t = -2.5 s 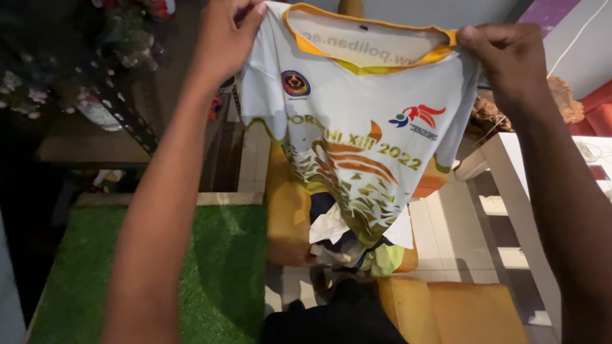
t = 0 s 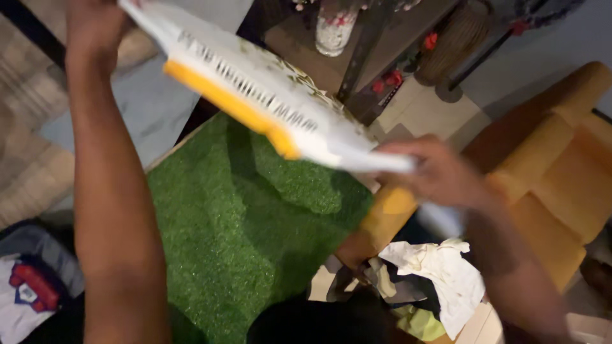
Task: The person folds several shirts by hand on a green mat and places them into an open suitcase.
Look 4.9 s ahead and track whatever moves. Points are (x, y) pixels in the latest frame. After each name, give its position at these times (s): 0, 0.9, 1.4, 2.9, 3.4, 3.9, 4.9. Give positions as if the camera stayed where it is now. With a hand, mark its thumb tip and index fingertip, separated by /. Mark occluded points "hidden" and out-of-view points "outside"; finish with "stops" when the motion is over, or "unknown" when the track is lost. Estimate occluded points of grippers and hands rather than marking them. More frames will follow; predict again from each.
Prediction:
white and yellow patterned T-shirt: (277, 100) (228, 170) (226, 182) (20, 161) (181, 211) (194, 212) (216, 218)
left hand: outside (219, 263)/(197, 274) (238, 264)/(242, 267) outside (162, 342)/(167, 340) outside (200, 270)/(174, 270)
right hand: (382, 178)/(367, 166) (296, 193)/(282, 184) (306, 187)/(301, 175) (251, 20)/(223, 14) (295, 171)/(281, 166) (320, 176)/(307, 174) (246, 231)/(236, 214)

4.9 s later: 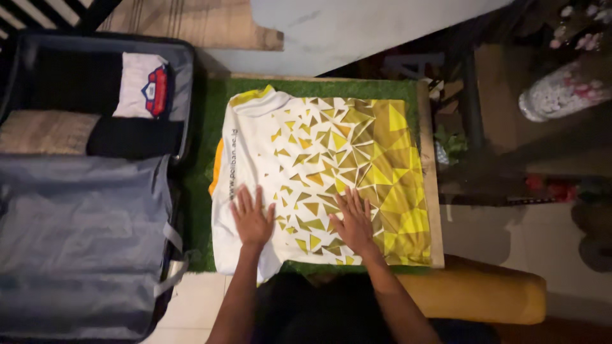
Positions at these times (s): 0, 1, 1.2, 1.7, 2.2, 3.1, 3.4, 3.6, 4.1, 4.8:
white and yellow patterned T-shirt: (320, 182) (315, 176) (319, 174) (327, 178) (336, 183) (319, 177) (319, 166) (317, 157) (324, 165) (330, 186)
left hand: (273, 205)/(258, 186) (406, 131)/(404, 107) (418, 124)/(412, 101) (439, 116)/(440, 107) (330, 170)/(325, 148) (254, 105)/(245, 77) (250, 60)/(247, 58) (251, 32)/(250, 27) (265, 64)/(249, 56) (269, 171)/(270, 164)
right hand: (332, 216)/(337, 195) (424, 242)/(437, 243) (428, 255)/(433, 250) (436, 270)/(440, 266) (387, 217)/(404, 203) (389, 132)/(397, 108) (409, 110)/(412, 102) (413, 99)/(416, 97) (409, 105)/(413, 102) (420, 153)/(418, 152)

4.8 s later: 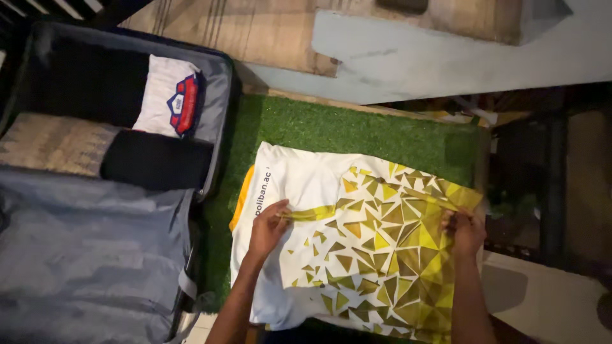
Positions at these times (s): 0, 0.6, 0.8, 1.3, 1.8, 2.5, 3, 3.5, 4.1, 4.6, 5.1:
white and yellow patterned T-shirt: (354, 239) (336, 266) (335, 270) (341, 270) (338, 269) (341, 267) (333, 265) (340, 263) (343, 262) (341, 264) (339, 265)
left hand: (287, 218)/(290, 211) (251, 249)/(247, 240) (254, 217)/(235, 206) (235, 166)/(233, 164) (242, 174)/(240, 166) (239, 171)/(236, 174) (239, 168)/(227, 157) (288, 214)/(278, 191) (278, 214)/(267, 190) (283, 266)/(277, 234) (255, 265)/(257, 251)
right hand: (459, 211)/(456, 208) (451, 242)/(454, 240) (460, 237)/(465, 234) (464, 239)/(468, 230) (454, 234)/(458, 221) (461, 217)/(463, 218) (458, 210)/(463, 215) (370, 224)/(381, 201) (437, 227)/(454, 211) (346, 243)/(350, 220) (285, 273)/(283, 251)

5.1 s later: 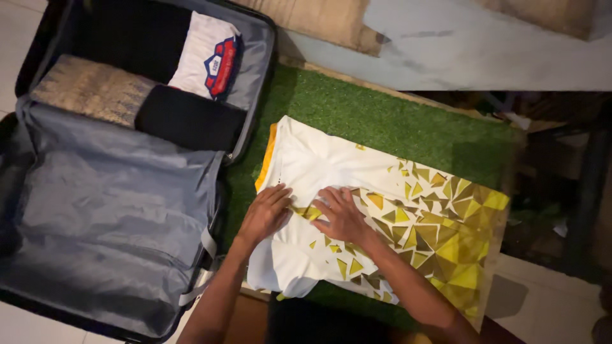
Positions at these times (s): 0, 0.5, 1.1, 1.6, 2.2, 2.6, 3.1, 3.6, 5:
white and yellow patterned T-shirt: (368, 222) (368, 224) (372, 230) (378, 228) (380, 229) (376, 224) (382, 233) (380, 232) (370, 224)
left hand: (286, 213)/(291, 199) (294, 205)/(288, 199) (306, 153)/(298, 143) (335, 175)/(332, 152) (351, 188)/(354, 165) (349, 186)/(353, 164) (328, 198)/(331, 181) (290, 273)/(285, 254) (278, 307)/(282, 292)
right hand: (314, 223)/(315, 201) (327, 204)/(324, 198) (348, 170)/(357, 160) (369, 178)/(377, 161) (476, 201)/(498, 191) (471, 195)/(493, 184) (383, 266)/(410, 241) (401, 276)/(422, 255) (462, 303)/(469, 291)

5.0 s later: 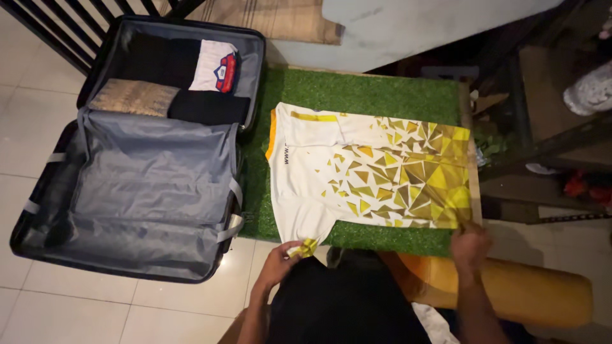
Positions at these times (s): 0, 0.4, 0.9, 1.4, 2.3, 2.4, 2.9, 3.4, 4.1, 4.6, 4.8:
white and yellow patterned T-shirt: (368, 172) (368, 168) (370, 151) (369, 144) (367, 143) (369, 143) (362, 140) (353, 140) stops
left hand: (300, 256)/(301, 245) (293, 214)/(300, 202) (307, 121)/(301, 125) (298, 100)/(289, 90) (275, 147)/(274, 148) (274, 146)/(271, 145) (322, 154)/(314, 134) (295, 157)/(279, 139) (294, 156)/(287, 138) (294, 155)/(285, 140) (292, 155)/(279, 140)
right hand: (459, 227)/(462, 215) (476, 204)/(480, 199) (475, 165)/(482, 165) (465, 152)/(471, 150) (470, 177)/(468, 180) (471, 180)/(470, 183) (358, 161)/(364, 144) (339, 152)/(344, 141) (307, 106)/(311, 102) (307, 149)/(301, 137) (307, 152)/(306, 148)

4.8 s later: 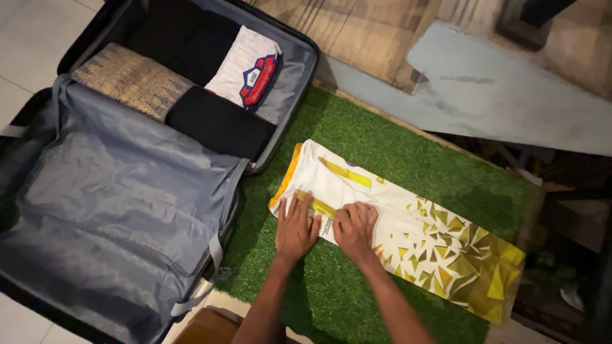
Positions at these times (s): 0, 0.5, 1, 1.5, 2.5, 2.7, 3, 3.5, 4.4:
white and yellow patterned T-shirt: (390, 226) (395, 225) (398, 232) (399, 228) (409, 245) (411, 246) (402, 241) (378, 226) (338, 209)
left hand: (319, 217)/(310, 194) (331, 225)/(323, 194) (327, 222)/(324, 194) (329, 224)/(326, 197) (448, 304)/(448, 285) (460, 306)/(458, 292) (429, 248)/(437, 253) (429, 242)/(419, 242) (317, 198)/(317, 185)
right hand: (337, 218)/(338, 214) (333, 210)/(343, 189) (336, 213)/(349, 190) (494, 308)/(507, 303) (502, 289)/(501, 284) (510, 287)/(506, 284) (452, 281)/(456, 264) (449, 286)/(447, 278) (346, 195)/(346, 184)

